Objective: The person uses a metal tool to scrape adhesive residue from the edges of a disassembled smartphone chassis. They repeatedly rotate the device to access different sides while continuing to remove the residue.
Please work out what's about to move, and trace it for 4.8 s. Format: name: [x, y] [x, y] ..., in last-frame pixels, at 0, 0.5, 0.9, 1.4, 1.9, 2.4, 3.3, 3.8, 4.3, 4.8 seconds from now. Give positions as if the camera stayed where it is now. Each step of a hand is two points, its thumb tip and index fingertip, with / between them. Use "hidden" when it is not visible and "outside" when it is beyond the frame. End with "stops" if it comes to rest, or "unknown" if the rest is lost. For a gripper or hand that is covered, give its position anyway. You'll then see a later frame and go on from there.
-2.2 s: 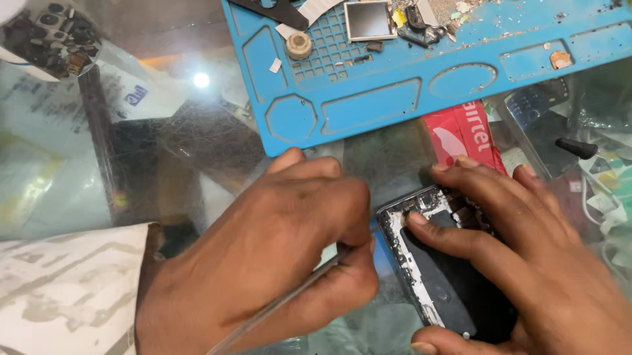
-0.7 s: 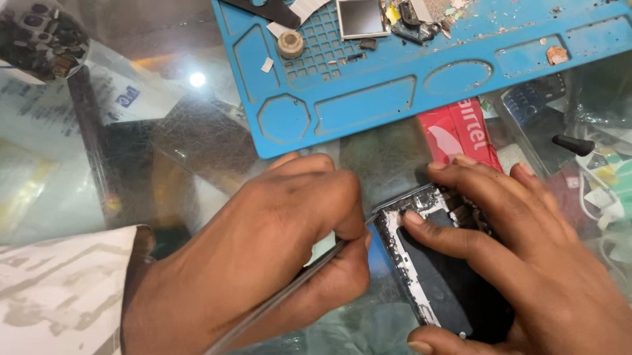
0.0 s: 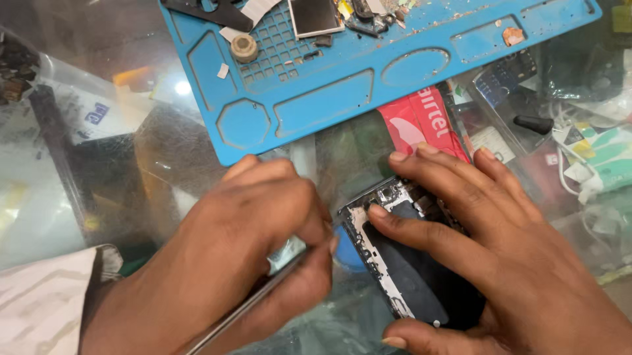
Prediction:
disassembled smartphone chassis: [427, 272] [428, 275] [428, 274] [428, 275] [426, 275] [426, 275] [428, 274] [428, 283] [437, 279] [385, 286]
metal tweezers: [260, 294] [268, 300] [269, 304] [255, 301] [244, 300] [255, 313] [255, 297] [236, 306] [300, 293] [307, 270]
left hand: [318, 269]/[311, 255] [336, 287]/[322, 271] [326, 287]/[312, 277] [329, 272]/[318, 258] [323, 264]/[311, 250] [328, 301]/[308, 284] [321, 281]/[300, 256] [328, 262]/[315, 246] [356, 311]/[376, 256] [369, 320]/[374, 215]
right hand: [393, 333]/[377, 217] [392, 336]/[376, 217] [390, 342]/[380, 220] [392, 342]/[378, 219] [390, 342]/[379, 219] [391, 340]/[381, 215] [390, 336]/[381, 215] [393, 326]/[386, 215] [456, 273]/[490, 199] [421, 352]/[425, 330]

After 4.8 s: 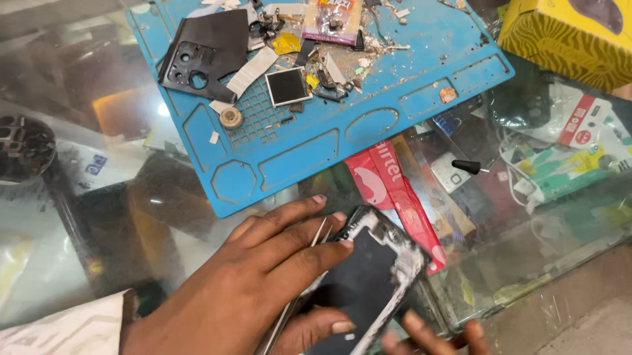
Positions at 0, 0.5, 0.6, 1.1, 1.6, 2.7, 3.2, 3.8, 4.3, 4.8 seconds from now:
disassembled smartphone chassis: [351, 301] [316, 305] [309, 296] [298, 297] [299, 299] [294, 307] [292, 308] [299, 304] stops
metal tweezers: [294, 294] [278, 322] [298, 318] [324, 312] [336, 306] [357, 312] [360, 306] [363, 315] [357, 311] [355, 307]
left hand: [341, 327]/[341, 248] [323, 309]/[350, 260] [333, 313]/[341, 262] [384, 291]/[374, 268] [392, 292]/[384, 275] [394, 306]/[387, 290] [396, 298]/[379, 283] [405, 310]/[396, 296] [397, 302]/[389, 289] [399, 302]/[385, 291]
right hand: [400, 348]/[402, 329] outside/[390, 323] outside/[387, 327] outside/[384, 333] outside/[385, 343] [380, 348]/[388, 334] [382, 345]/[392, 330] [388, 351]/[390, 344] outside/[388, 347] outside/[386, 348]

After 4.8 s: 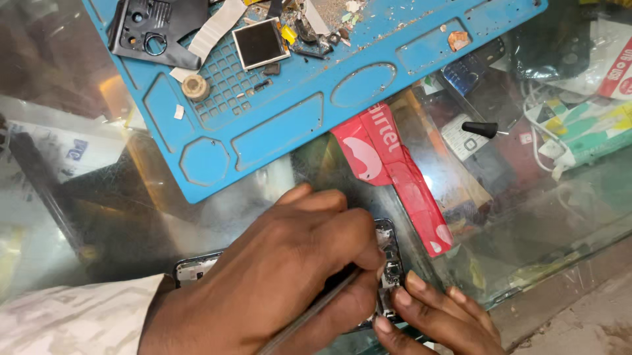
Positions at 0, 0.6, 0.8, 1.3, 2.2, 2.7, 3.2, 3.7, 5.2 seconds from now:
metal tweezers: [319, 305] [305, 302] [315, 305] [318, 307] [322, 302] [323, 306] [340, 323] [343, 329] [348, 305]
left hand: [373, 298]/[356, 285] [384, 289]/[367, 266] [374, 296]/[359, 279] [382, 290]/[368, 270] [374, 290]/[362, 267] [370, 293]/[366, 280] [374, 294]/[363, 277] [373, 296]/[362, 275] [394, 276]/[396, 259]

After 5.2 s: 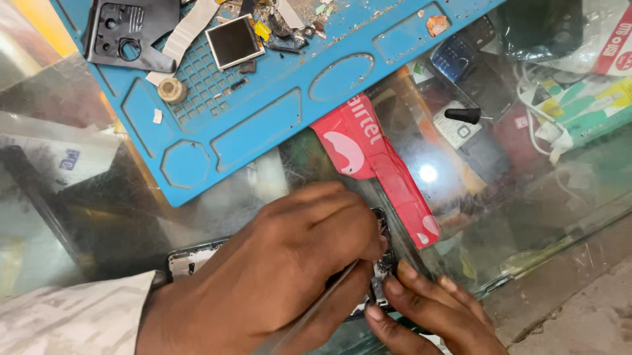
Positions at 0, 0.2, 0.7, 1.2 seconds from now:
left hand: [366, 273]/[366, 256] [369, 275]/[366, 259] [367, 277]/[361, 258] [361, 296]/[340, 272]

